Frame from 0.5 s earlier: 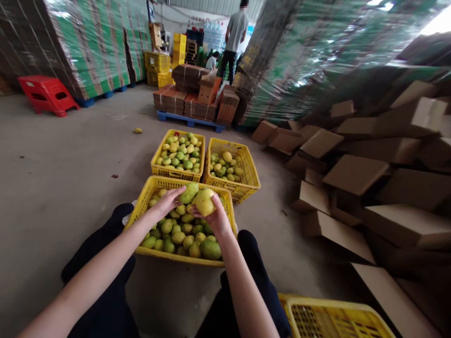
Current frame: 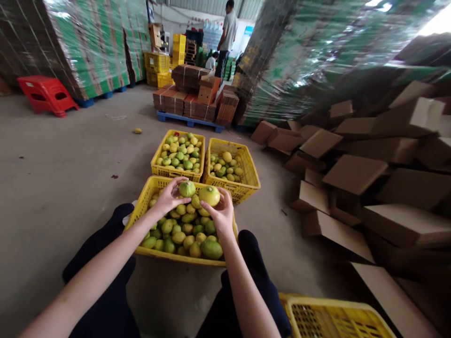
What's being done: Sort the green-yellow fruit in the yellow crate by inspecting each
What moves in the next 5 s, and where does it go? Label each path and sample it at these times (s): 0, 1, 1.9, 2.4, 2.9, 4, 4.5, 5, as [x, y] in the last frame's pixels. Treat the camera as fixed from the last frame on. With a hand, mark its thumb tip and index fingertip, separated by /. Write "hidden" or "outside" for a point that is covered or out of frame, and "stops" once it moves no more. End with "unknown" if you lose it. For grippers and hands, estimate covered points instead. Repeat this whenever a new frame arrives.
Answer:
small green fruit: [187, 189] [187, 196] [176, 212] [173, 196] [187, 236] hidden hidden hidden
round yellow fruit: [209, 196] [207, 202] [202, 226] [204, 211] [223, 208] [203, 231] hidden hidden
left hand: [193, 201]/[187, 181] [182, 191]/[190, 186] [182, 193]/[179, 202] [170, 189]/[178, 183] [192, 226]/[194, 230] [147, 253]/[147, 248] [136, 241]/[139, 237] unknown
right hand: [200, 201]/[213, 190] [212, 196]/[209, 194] [205, 211]/[198, 219] [208, 201]/[203, 201] [231, 199]/[224, 200] [207, 214]/[203, 219] unknown

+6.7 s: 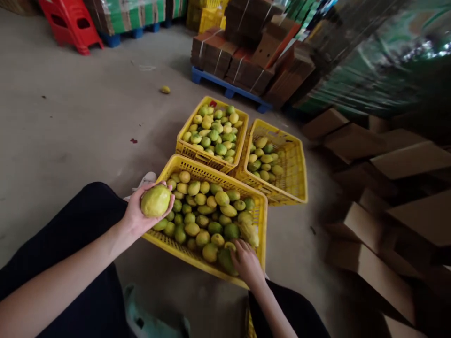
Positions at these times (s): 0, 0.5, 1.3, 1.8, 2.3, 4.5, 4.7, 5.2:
bumpy green-yellow fruit: [156, 201] [161, 194] [222, 219] [224, 230] [219, 218] hidden [252, 243] [256, 240]
pale yellow fruit: hidden hidden [252, 243] [259, 250] [242, 237] [227, 235] [229, 220] [223, 213]
left hand: [159, 185]/[163, 184] [161, 180]/[168, 175] [223, 217]/[231, 195] [220, 257]/[230, 212] [219, 211]/[232, 195] [231, 258]/[237, 233] [233, 241]/[231, 204] [216, 206]/[229, 199]
right hand: [230, 244]/[225, 239] [200, 194]/[197, 196] [242, 262]/[262, 235] [242, 268]/[274, 251] [247, 252]/[247, 229] unknown

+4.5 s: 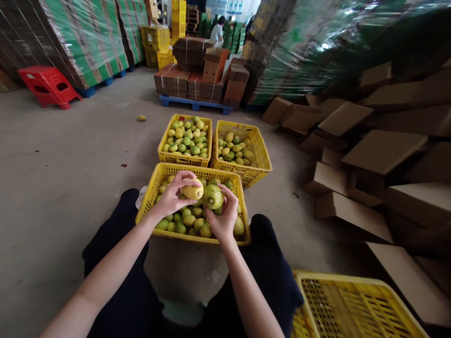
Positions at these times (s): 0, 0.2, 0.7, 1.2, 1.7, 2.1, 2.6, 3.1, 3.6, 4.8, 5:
bumpy green-yellow fruit: hidden [215, 194] [220, 194] [218, 202] [215, 205] [212, 207] [216, 205] [217, 199] [212, 194] [219, 194] [222, 193]
pale yellow fruit: [193, 190] [194, 182] [196, 185] [186, 191] [189, 199] [189, 199] [186, 194] [188, 190] [187, 187] [198, 182] [199, 187]
left hand: [199, 203]/[198, 186] [197, 192]/[195, 174] [188, 180]/[197, 175] [183, 184]/[193, 177] [185, 185]/[191, 182] [185, 184]/[191, 181] [185, 186]/[190, 181] [185, 182]/[190, 180] [182, 184]/[190, 178] [200, 195]/[195, 173] [201, 199]/[199, 178]

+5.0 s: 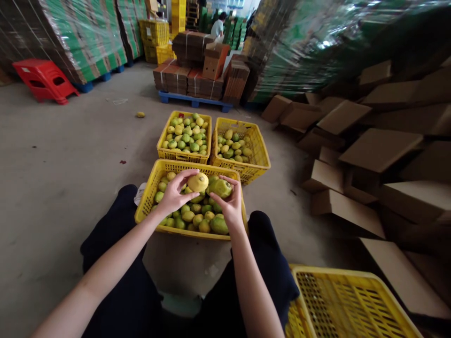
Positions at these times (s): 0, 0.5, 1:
left hand: [200, 194]/[199, 173] [197, 190]/[198, 171] [193, 181]/[195, 176]
right hand: [210, 193]/[222, 180] [213, 196]/[225, 186] [220, 188]/[216, 184]

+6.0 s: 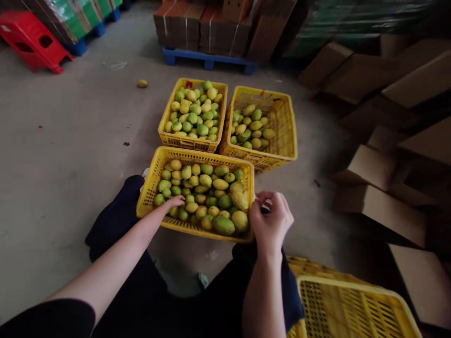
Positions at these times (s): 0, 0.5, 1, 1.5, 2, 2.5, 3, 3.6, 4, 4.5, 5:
large smooth green fruit: hidden [184, 213] [216, 195] [250, 214] [341, 228] [324, 217] [262, 195] [211, 290] [205, 279] [216, 225] [222, 197]
small yellow fruit: hidden hidden hidden hidden hidden [190, 177] [182, 188] [175, 261] [157, 245] [189, 193] [199, 186]
left hand: [190, 201]/[190, 201] [188, 216]/[186, 209] [209, 194]/[208, 191] [198, 187]/[201, 188] [197, 176]/[203, 169] [190, 185]/[192, 173] [184, 173]/[186, 194] [181, 306]/[195, 235] [160, 283]/[171, 220] [183, 209]/[194, 182] [200, 202]/[202, 171]
right hand: [259, 203]/[258, 203] [234, 213]/[228, 217] [213, 217]/[221, 187] [232, 230]/[249, 189] [387, 236]/[321, 212] [367, 218]/[307, 202] [287, 190]/[253, 185] [205, 293]/[201, 264] [170, 292]/[208, 261] unknown

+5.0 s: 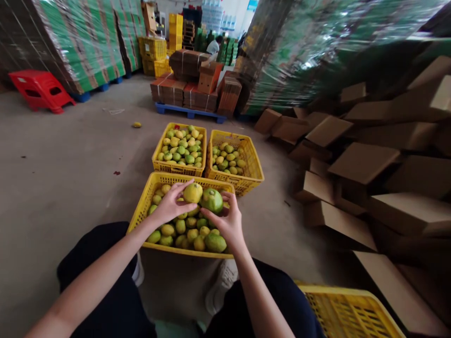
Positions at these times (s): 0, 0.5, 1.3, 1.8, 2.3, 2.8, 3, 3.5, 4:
large smooth green fruit: [211, 200] [213, 199] [224, 193] [221, 198] [217, 202] [227, 192] [221, 192] [213, 196] [210, 202]
small yellow fruit: [193, 193] [190, 197] [203, 183] [194, 197] [194, 192] [200, 189] [200, 188] [195, 188] [189, 193]
left hand: [195, 206]/[195, 183] [195, 207]/[186, 188] [196, 186]/[196, 181] [197, 185]/[198, 188] [189, 183]/[201, 187] [207, 196]/[198, 177] [206, 201]/[198, 178] [195, 184]/[199, 170] [187, 178]/[193, 179]
right hand: [201, 208]/[218, 196] [205, 207]/[216, 191] [235, 191]/[226, 186] unknown

